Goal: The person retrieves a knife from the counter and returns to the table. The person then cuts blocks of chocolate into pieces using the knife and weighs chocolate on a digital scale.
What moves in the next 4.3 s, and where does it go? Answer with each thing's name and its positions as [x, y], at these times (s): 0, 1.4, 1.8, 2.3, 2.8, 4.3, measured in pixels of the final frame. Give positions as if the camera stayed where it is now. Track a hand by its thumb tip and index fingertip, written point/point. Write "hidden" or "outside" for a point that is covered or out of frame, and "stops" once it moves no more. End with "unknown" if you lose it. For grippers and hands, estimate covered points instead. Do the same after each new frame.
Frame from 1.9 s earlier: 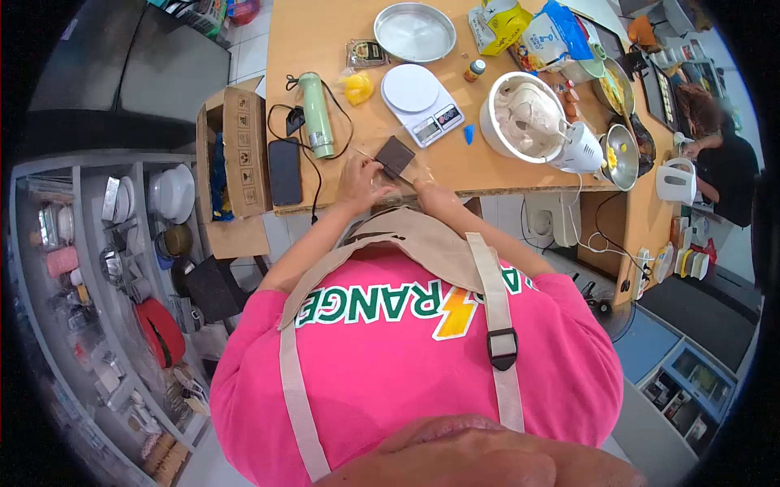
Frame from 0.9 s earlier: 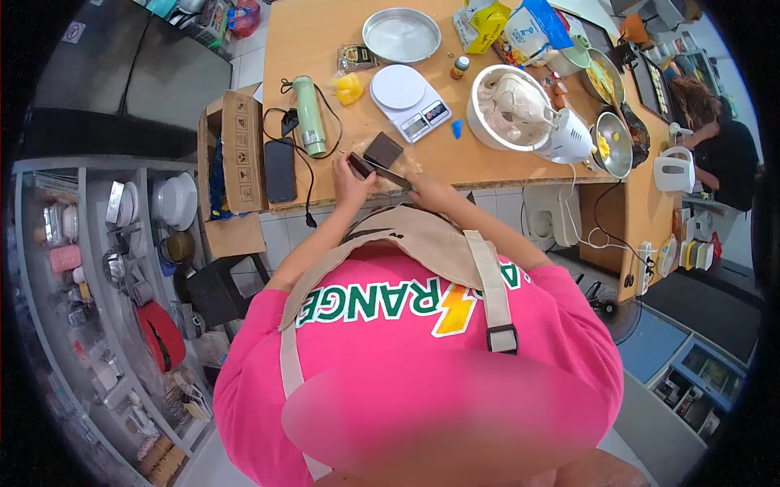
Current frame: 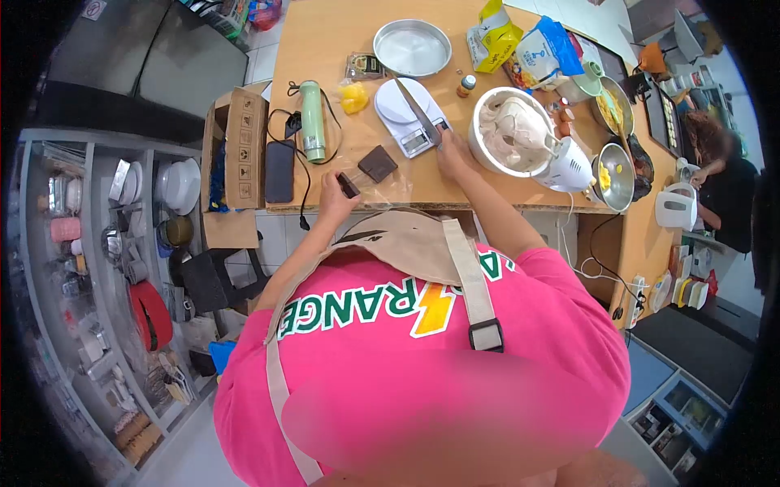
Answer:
kitchen knife with teal handle: [420, 116] [445, 126] [460, 141] [450, 140] [382, 178] [377, 186]
dark chocolate piece: [347, 185] [357, 123] [411, 100] stops
left hand: [358, 192]/[339, 170] [367, 135]/[347, 107] [410, 112]/[409, 83] [378, 138]/[359, 105] [348, 127]/[345, 113] [377, 128]/[382, 114]
right hand: [439, 142]/[441, 125] [439, 160]/[445, 146] [463, 182]/[468, 168] [453, 177]/[460, 165] [401, 195]/[408, 192] [396, 207]/[395, 197]

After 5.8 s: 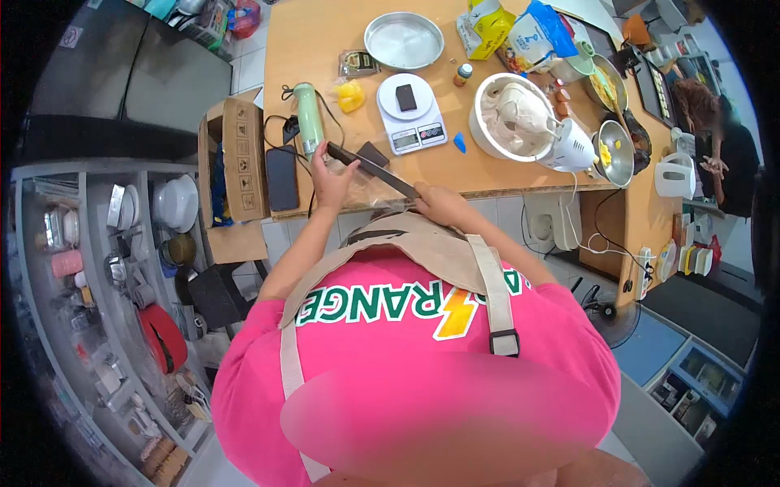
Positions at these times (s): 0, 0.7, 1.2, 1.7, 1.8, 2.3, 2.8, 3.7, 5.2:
kitchen knife with teal handle: [390, 180] [432, 181] [396, 174] [387, 177] [388, 176] [388, 178] [388, 177] [388, 178] [409, 189]
dark chocolate piece: [340, 155] [406, 97] stops
dark chocolate piece: hidden hidden hidden hidden hidden hidden hidden [363, 168] [395, 107]
left hand: [358, 158]/[325, 139] [414, 106]/[396, 67] [345, 143]/[345, 125] [367, 116]/[370, 100] [370, 118]/[372, 102] [371, 118]/[374, 105] [366, 115]/[369, 106] [362, 118]/[367, 113] [404, 118]/[392, 77]
right hand: [417, 199]/[420, 192] [461, 204]/[462, 200] [427, 193]/[427, 189] [416, 198]/[417, 192] [413, 197]/[416, 190] [414, 197]/[416, 190] [419, 196]/[418, 189] [417, 196]/[416, 190] [442, 209]/[443, 204]

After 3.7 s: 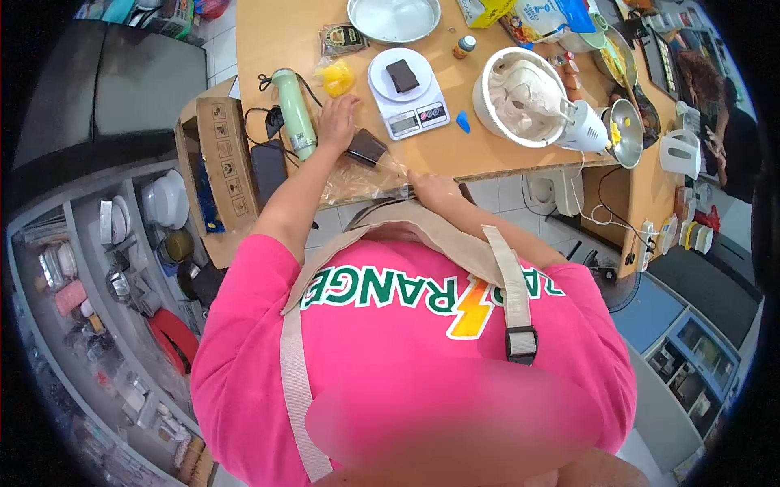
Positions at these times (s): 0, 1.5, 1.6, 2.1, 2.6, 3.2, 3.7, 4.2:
kitchen knife with teal handle: [388, 168] [412, 181] [418, 181] [428, 179] [430, 176] [436, 172] [409, 168] [386, 176]
dark chocolate piece: [360, 158] [392, 93] [409, 80] [412, 78] [411, 76] [401, 61] [354, 172] [351, 170]
left hand: [353, 103]/[358, 96] [403, 105]/[386, 59] [416, 93]/[405, 46] [391, 63]/[347, 15] [410, 91]/[399, 40] [410, 69]/[378, 31] [368, 175]/[334, 147] [361, 178]/[328, 154]
right hand: [420, 186]/[419, 178] [449, 202]/[449, 194] [451, 201]/[453, 193] [462, 196]/[464, 190] [467, 193]/[464, 188] [472, 192]/[471, 187] [443, 187]/[445, 182] [420, 191]/[425, 189]

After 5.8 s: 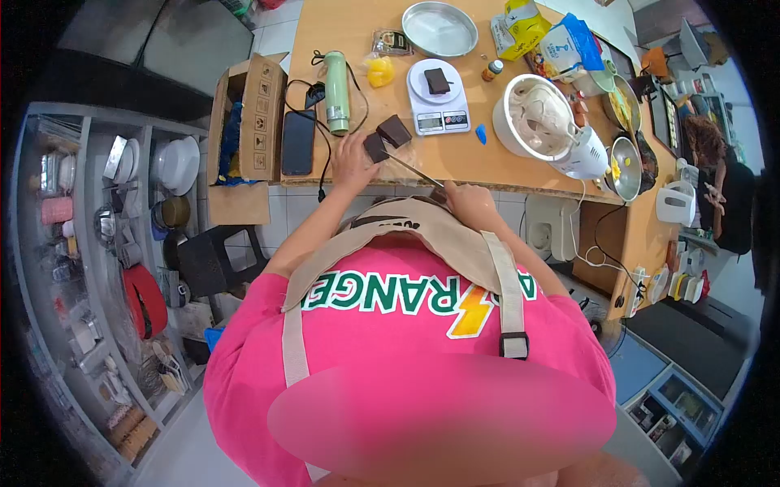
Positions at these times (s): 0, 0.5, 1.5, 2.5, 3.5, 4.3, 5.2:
kitchen knife with teal handle: [416, 170] [429, 156] [413, 169] [407, 173] [452, 153] [470, 159] [463, 164]
left hand: [377, 160]/[365, 137] [374, 164]/[360, 138] [378, 171]/[359, 166] [379, 171]/[361, 166] [388, 124]/[368, 116] [398, 86]/[376, 68] [378, 160]/[359, 141]
right hand: [452, 196]/[455, 190] [466, 165]/[466, 162] [448, 172]/[449, 167] [443, 180]/[441, 172] [481, 169]/[483, 166] [503, 174]/[503, 172] [497, 178]/[498, 173]

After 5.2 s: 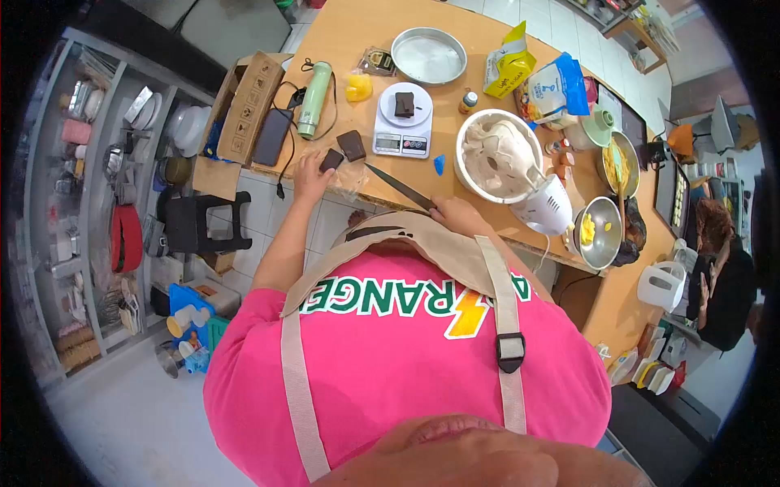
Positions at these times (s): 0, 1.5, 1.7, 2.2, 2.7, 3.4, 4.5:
kitchen knife with teal handle: [401, 187] [369, 180] [359, 178] [346, 185] [342, 171] stops
left hand: [330, 167]/[317, 147] [336, 165]/[326, 134] [334, 172]/[327, 140] [307, 161]/[309, 130] [313, 152]/[318, 143] [317, 145]/[317, 143] [319, 180]/[326, 160]
right hand: [432, 208]/[437, 205] [393, 203]/[399, 200] [378, 203]/[386, 202] [362, 209]/[369, 206] [362, 193]/[368, 188] stops

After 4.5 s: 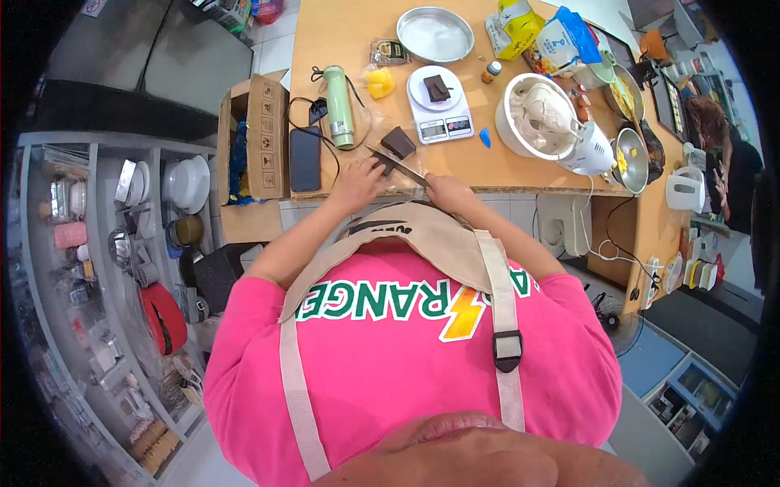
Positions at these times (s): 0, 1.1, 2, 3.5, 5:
kitchen knife with teal handle: [405, 170] [402, 177] [403, 180] [403, 184] [414, 187]
right hand: [430, 186]/[433, 183] [431, 196]/[433, 189] [431, 197]/[437, 192] [434, 203]/[438, 197] [440, 201]/[444, 194]

